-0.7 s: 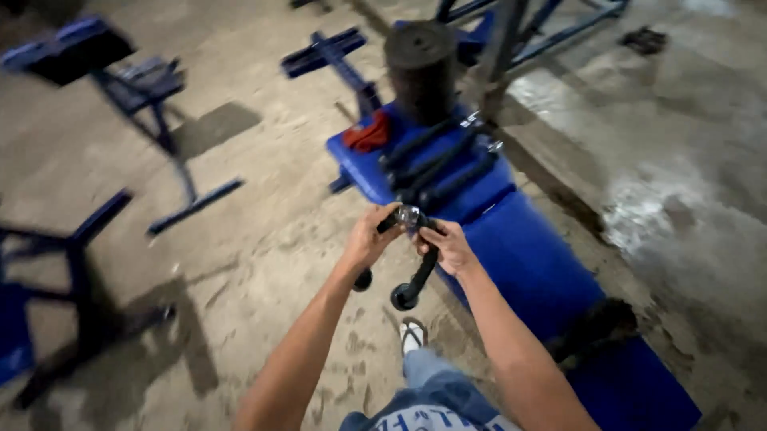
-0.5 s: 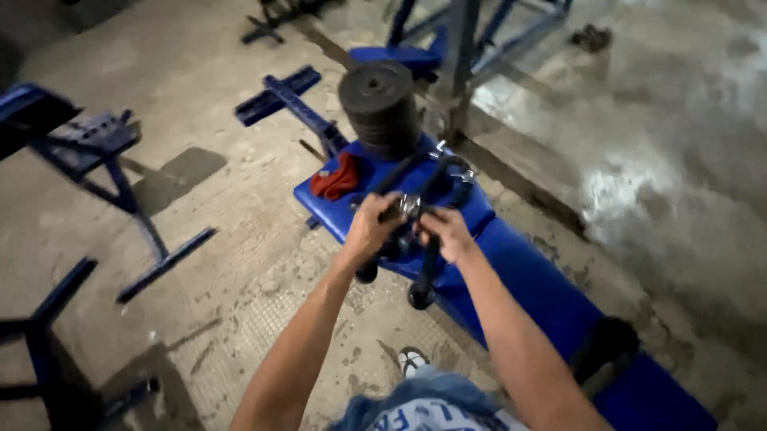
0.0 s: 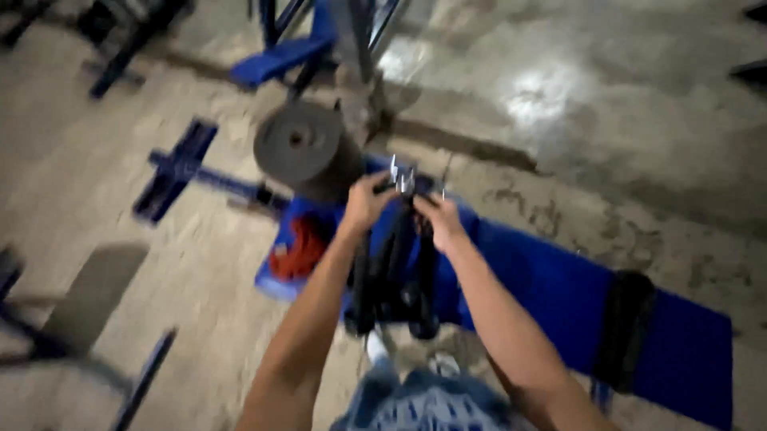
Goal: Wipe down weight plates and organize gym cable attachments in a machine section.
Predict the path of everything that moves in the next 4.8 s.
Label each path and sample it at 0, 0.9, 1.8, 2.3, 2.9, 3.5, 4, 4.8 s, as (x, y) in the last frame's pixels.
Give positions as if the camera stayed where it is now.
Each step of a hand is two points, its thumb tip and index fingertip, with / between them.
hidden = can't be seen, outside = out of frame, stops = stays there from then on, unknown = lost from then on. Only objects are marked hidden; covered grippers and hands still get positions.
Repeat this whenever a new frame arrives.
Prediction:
black tricep rope with metal clip: (400, 239) (391, 230) (383, 228) (374, 231) (382, 240) (382, 240) (382, 240) hidden
folded thick black rope: (623, 329) (623, 329) (623, 329) (623, 329) (623, 329) (628, 328) (556, 260) (377, 238)
left hand: (396, 191)/(388, 174) (390, 206)/(380, 187) (406, 233)/(397, 222) (396, 230)/(378, 196) (534, 287)/(533, 245) (612, 370)/(597, 345) (540, 305)/(531, 296) (346, 264)/(343, 250)
right hand: (416, 210)/(413, 211) (411, 236)/(423, 237) (398, 250)/(406, 248) (418, 259)/(418, 262) (583, 327)/(588, 321) (622, 368)/(631, 377) (539, 316)/(542, 320) (395, 272)/(400, 270)

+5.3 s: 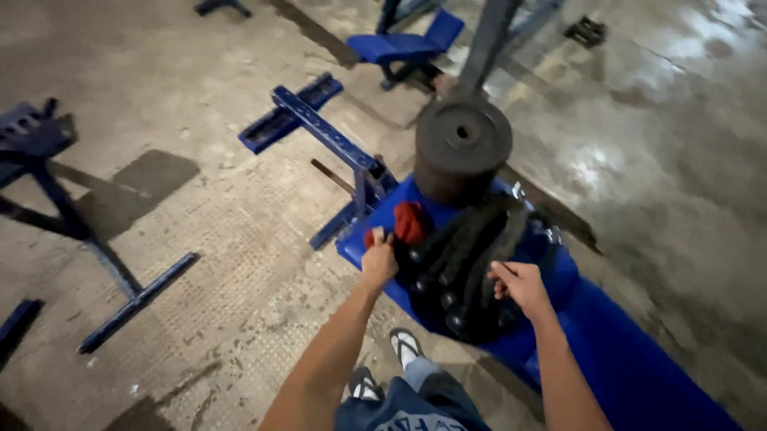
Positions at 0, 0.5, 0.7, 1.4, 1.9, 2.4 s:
red cloth: (401, 225) (373, 214) (323, 237) (284, 367) (230, 405) (183, 276)
left hand: (389, 256)/(392, 231) (367, 232)/(358, 217) (329, 256)/(317, 241) (270, 365)/(265, 348) (207, 402)/(206, 391) (163, 283)/(159, 270)
right hand: (494, 264)/(491, 276) (390, 237)/(388, 226) (340, 263)/(333, 248) (291, 345)/(282, 351) (243, 365)/(239, 378) (204, 251)/(205, 259)

